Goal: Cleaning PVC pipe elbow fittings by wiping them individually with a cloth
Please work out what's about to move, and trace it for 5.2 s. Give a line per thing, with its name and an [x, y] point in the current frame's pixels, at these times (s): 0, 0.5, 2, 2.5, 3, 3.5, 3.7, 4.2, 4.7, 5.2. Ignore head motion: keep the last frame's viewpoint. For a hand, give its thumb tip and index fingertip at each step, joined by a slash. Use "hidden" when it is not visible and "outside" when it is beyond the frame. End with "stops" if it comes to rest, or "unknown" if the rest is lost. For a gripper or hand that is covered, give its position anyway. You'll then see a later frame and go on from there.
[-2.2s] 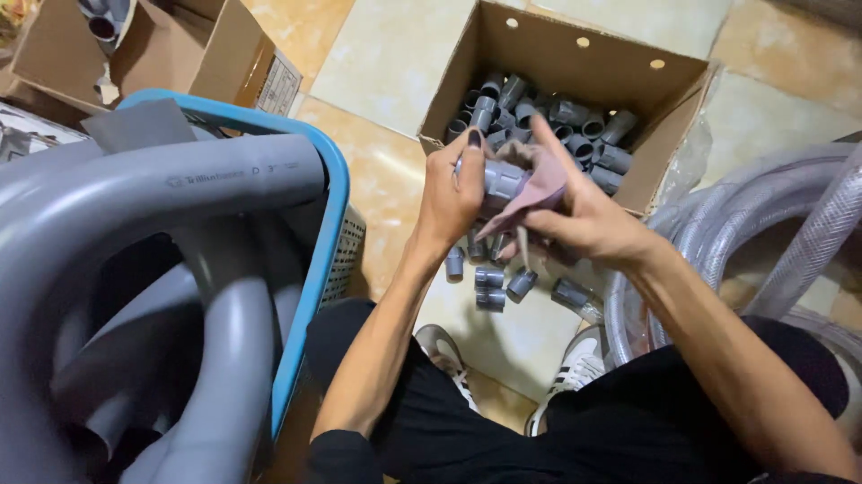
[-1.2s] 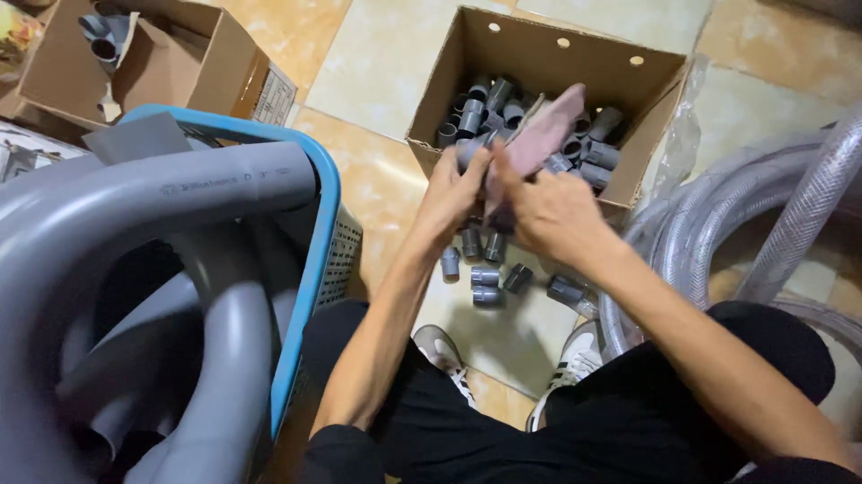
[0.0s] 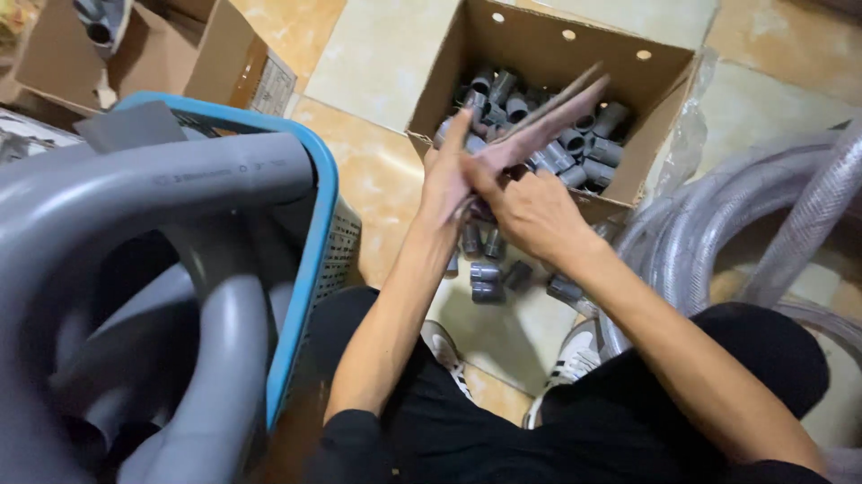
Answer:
pink and purple cloth: [525, 137] [517, 141] [526, 146] [528, 160] [546, 194] [549, 125] [578, 109] [599, 114] [601, 120] [572, 112]
gray PVC pipe fitting: [455, 136] [469, 118] hidden hidden [515, 161] hidden hidden hidden hidden hidden
left hand: [468, 104]/[478, 121] [483, 105]/[494, 115] [515, 152]/[519, 148] [507, 130]/[518, 153] [480, 137]/[507, 145] [476, 206]/[466, 227] [473, 221]/[459, 217] [479, 215]/[460, 217] [503, 126]/[502, 114] [491, 126]/[482, 128]
right hand: [505, 197]/[490, 178] [508, 191]/[497, 160] [529, 193]/[520, 107] [500, 164]/[529, 182] [499, 154]/[493, 143] [560, 124]/[551, 110] [562, 130]/[560, 124] [582, 122]/[635, 104] [600, 137]/[658, 62] [578, 106]/[587, 87]

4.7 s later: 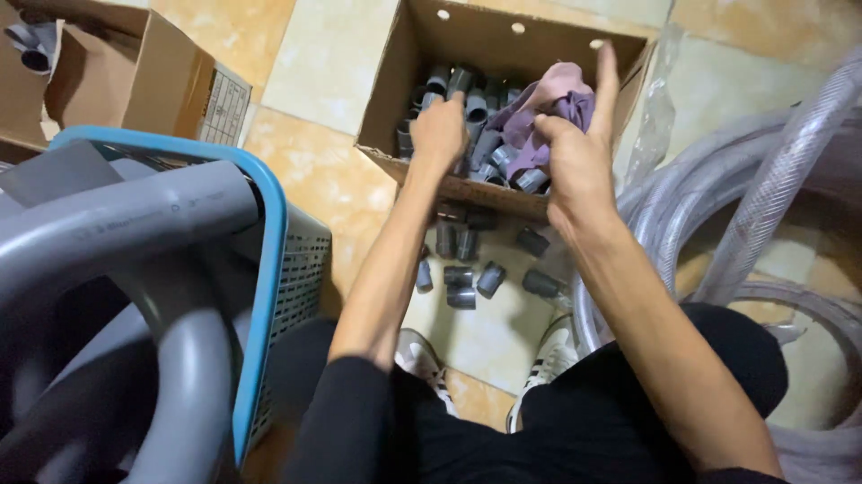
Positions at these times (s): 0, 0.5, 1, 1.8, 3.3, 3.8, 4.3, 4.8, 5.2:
pink and purple cloth: [545, 114] [508, 112] [490, 131] [467, 108] [471, 144] [469, 171] [465, 149] [476, 149] [469, 163]
gray PVC pipe fitting: hidden hidden [440, 138] [459, 144] [438, 172] [435, 166] [432, 160] [437, 166] [423, 138]
left hand: [459, 118]/[458, 104] [453, 113]/[445, 116] [420, 112]/[433, 119] [451, 154]/[462, 141] [426, 152]/[455, 197] [438, 148]/[447, 173] [390, 146]/[435, 162] [405, 148]/[437, 178] [431, 158]/[429, 134]
right hand: [545, 133]/[600, 48] [513, 106]/[522, 84] [497, 143]/[513, 78] [492, 168]/[524, 53] [444, 214]/[423, 145] [451, 191]/[462, 136] [453, 185]/[475, 92] [460, 182]/[501, 91] [461, 175]/[485, 118]

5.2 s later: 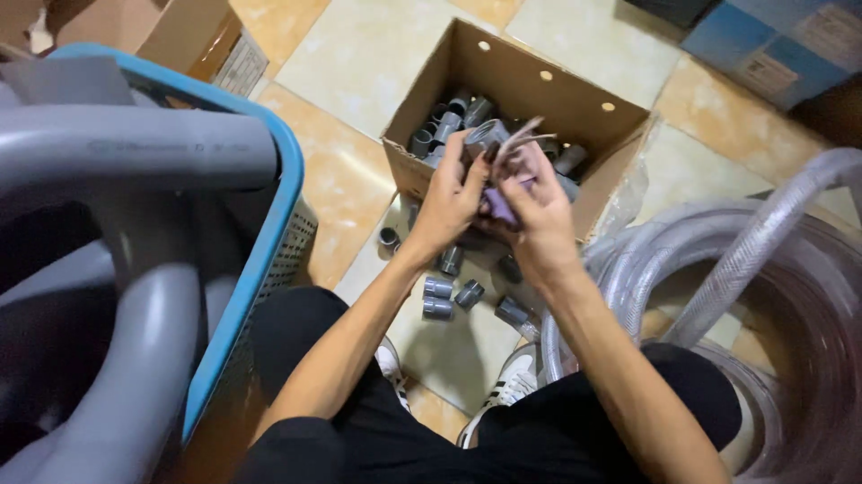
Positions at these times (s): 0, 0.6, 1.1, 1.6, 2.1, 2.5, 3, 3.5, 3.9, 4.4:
pink and purple cloth: [512, 175] [507, 189] [495, 211] [522, 183] [538, 183] [491, 217] [498, 198] [527, 169] [528, 183] [528, 186]
gray PVC pipe fitting: [485, 141] [480, 152] [462, 159] [437, 157] [473, 179] [446, 194] [469, 185] [489, 178] stops
left hand: [490, 159]/[488, 140] [469, 144]/[470, 158] [503, 180]/[503, 135] [466, 153]/[467, 156] [485, 171]/[494, 160] [484, 199]/[468, 191] [457, 205]/[463, 206] [482, 174]/[488, 174] [491, 169]/[494, 153] [481, 174]/[482, 158]
right hand: [505, 183]/[533, 141] [521, 187]/[539, 134] [559, 157]/[496, 173] [484, 220]/[477, 142] [558, 185]/[588, 106] [526, 206]/[501, 157] [477, 229]/[484, 166] [494, 198]/[538, 141] [516, 177]/[530, 154] [515, 180]/[520, 161]

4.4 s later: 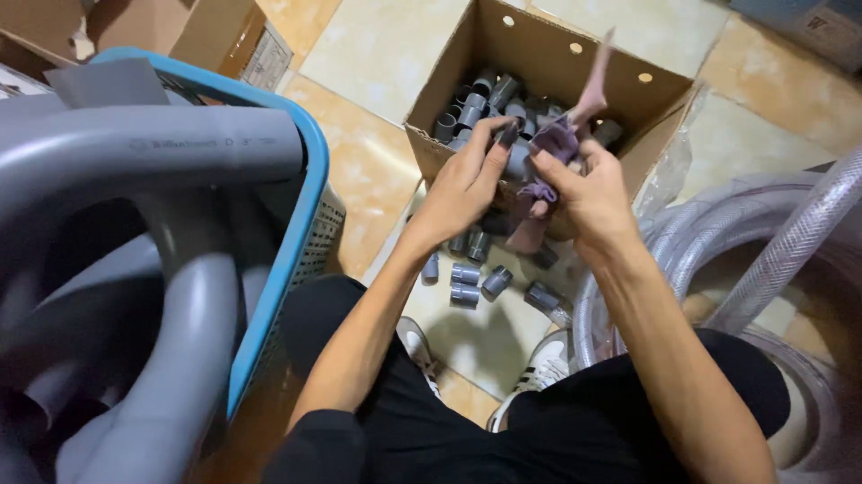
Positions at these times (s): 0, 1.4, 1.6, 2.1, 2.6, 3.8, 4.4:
pink and purple cloth: [552, 161] [474, 192] [475, 218] [472, 180] hidden [678, 73] [538, 146]
gray PVC pipe fitting: [515, 157] hidden [450, 231] hidden hidden hidden hidden
gray PVC pipe fitting: hidden hidden hidden hidden [559, 119] [508, 107] [480, 144]
left hand: [502, 150]/[503, 133] [454, 202]/[448, 203] [448, 221]/[441, 223] [462, 163]/[474, 177] [564, 117]/[569, 112] [484, 84]/[502, 105] [488, 118]/[492, 141]
right hand: [538, 155]/[543, 135] [478, 208]/[474, 194] [479, 230]/[475, 218] [478, 189]/[474, 173] [549, 125]/[553, 122] [733, 67]/[696, 61] [499, 204]/[530, 151]

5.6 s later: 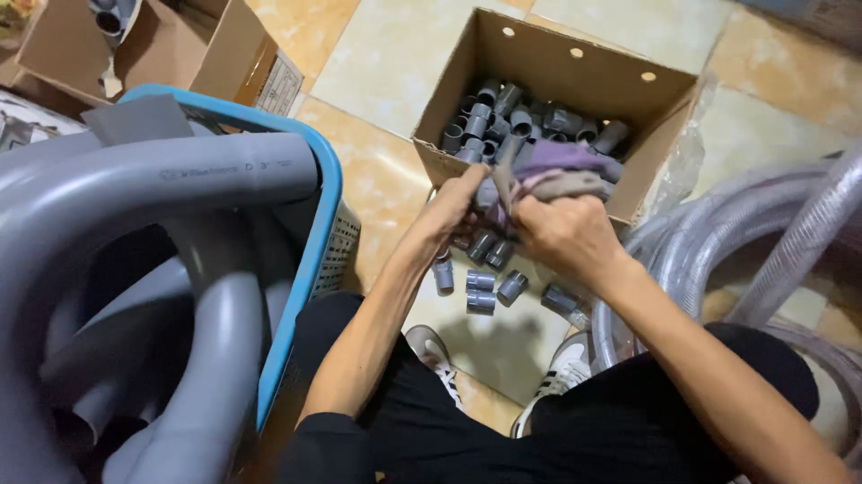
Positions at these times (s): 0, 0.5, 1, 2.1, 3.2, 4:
pink and purple cloth: [555, 175] [542, 176] [542, 171] [505, 179] [532, 145] [530, 203]
gray PVC pipe fitting: [486, 192] [501, 164] [514, 141] [461, 144] [495, 169] [520, 159]
left hand: [501, 168]/[492, 195] [516, 160]/[506, 158] [523, 161]/[516, 106] [428, 123]/[457, 132] [489, 148]/[502, 138] [491, 147]/[507, 139]
right hand: [516, 213]/[522, 213] [537, 166]/[559, 152] [548, 149]/[570, 144] [517, 184]/[517, 216] [524, 176]/[526, 173] [518, 168]/[537, 144]

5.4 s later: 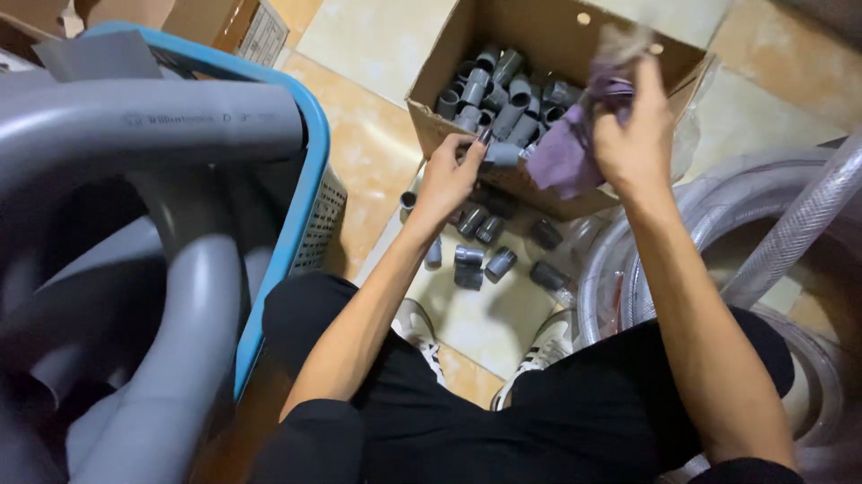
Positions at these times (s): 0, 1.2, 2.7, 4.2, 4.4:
pink and purple cloth: [582, 134] [478, 217] [545, 169] [500, 91] [501, 86]
left hand: [480, 147]/[476, 143] [447, 204]/[439, 201] [536, 167]/[545, 151] [488, 85]/[491, 83] [481, 81]/[488, 85]
right hand: [605, 112]/[611, 73] [480, 204]/[474, 189] [552, 194]/[550, 189] [546, 97]/[541, 87] [525, 137]/[538, 88]

